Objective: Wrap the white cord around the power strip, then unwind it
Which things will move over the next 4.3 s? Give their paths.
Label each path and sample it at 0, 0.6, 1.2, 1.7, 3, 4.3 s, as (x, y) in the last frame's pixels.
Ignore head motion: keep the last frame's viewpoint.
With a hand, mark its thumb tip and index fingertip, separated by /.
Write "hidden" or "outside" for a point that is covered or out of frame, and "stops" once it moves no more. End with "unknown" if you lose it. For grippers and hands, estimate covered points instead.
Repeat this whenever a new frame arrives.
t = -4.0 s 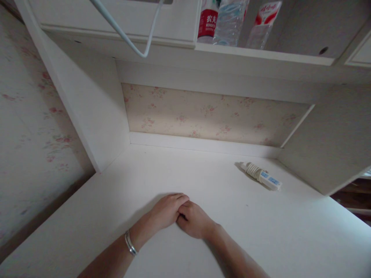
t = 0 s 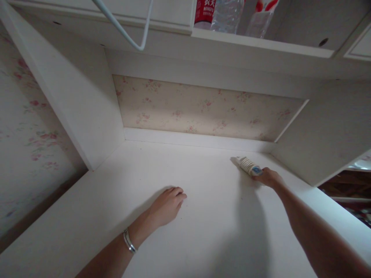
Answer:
white power strip with cord: (252, 168) (198, 161) (167, 171) (166, 176) (175, 177) (183, 203)
left hand: (182, 201)/(188, 201) (189, 195)/(192, 194) (180, 194)/(180, 178) (179, 196)/(179, 179) (172, 191)/(181, 182) (163, 210)/(178, 204)
right hand: (252, 176)/(261, 173) (204, 169)/(205, 169) (174, 180)/(178, 173) (173, 184)/(174, 173) (198, 169)/(194, 176) unknown

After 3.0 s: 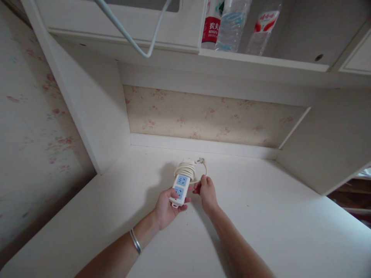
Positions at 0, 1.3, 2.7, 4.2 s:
white power strip with cord: (183, 181) (190, 206) (161, 173) (173, 183)
left hand: (179, 196)/(187, 187) (171, 214)/(185, 209) (158, 179)/(162, 178) (166, 188)/(173, 188)

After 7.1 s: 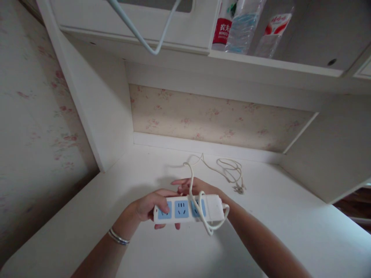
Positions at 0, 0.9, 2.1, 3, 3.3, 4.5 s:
white power strip with cord: (188, 208) (176, 201) (139, 162) (141, 157) stops
left hand: (167, 212)/(187, 204) (161, 202)/(174, 199) (140, 161)/(139, 166) (185, 172)/(186, 169) (216, 186)/(213, 183) (208, 171)/(205, 161)
right hand: (182, 191)/(174, 180) (210, 175)/(206, 169) (241, 173)/(242, 177) (237, 162)/(232, 167) (226, 169)/(219, 167) (214, 157)/(207, 154)

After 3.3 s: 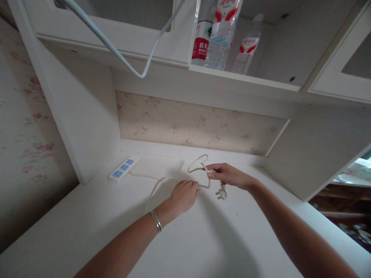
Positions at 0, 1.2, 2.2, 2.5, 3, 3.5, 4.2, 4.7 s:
left hand: (202, 193)/(200, 189) (192, 178)/(190, 168) (165, 166)/(161, 172) (162, 163)/(155, 171) (190, 187)/(194, 173) (199, 197)/(194, 204) (199, 206)/(197, 194) (190, 185)/(192, 176)
right hand: (209, 175)/(204, 173) (199, 163)/(192, 161) (216, 182)/(216, 193) (243, 179)/(248, 190) (207, 193)/(215, 190) (204, 172)/(205, 172) (197, 179)/(200, 190) (199, 180)/(193, 174)

